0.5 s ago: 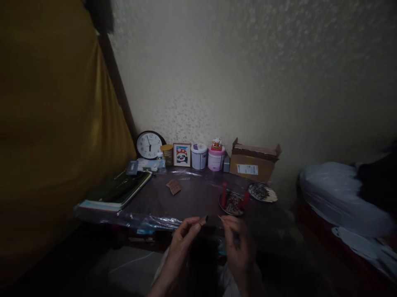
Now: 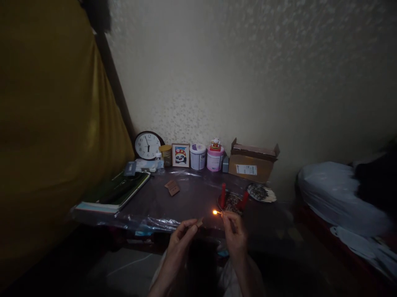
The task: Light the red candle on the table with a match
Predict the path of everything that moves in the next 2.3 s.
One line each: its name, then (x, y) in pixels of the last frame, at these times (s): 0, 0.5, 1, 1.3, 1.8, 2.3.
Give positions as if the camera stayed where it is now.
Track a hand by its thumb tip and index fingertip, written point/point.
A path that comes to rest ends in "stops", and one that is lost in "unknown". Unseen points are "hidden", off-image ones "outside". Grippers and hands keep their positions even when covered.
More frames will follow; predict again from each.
small brown matchbox: (199, 224) (192, 231) (190, 235) stops
wooden matchstick: (219, 214) (224, 208) (228, 204) (229, 201) (232, 195) (234, 188)
left hand: (197, 225)/(197, 223) (187, 233)/(189, 228) (186, 237)/(187, 232) (189, 237)/(189, 234) stops
right hand: (226, 216)/(223, 217) (227, 240)/(221, 232) (233, 224)/(227, 219) (236, 202)/(233, 204) (238, 198)/(239, 201) (239, 190)/(238, 192)

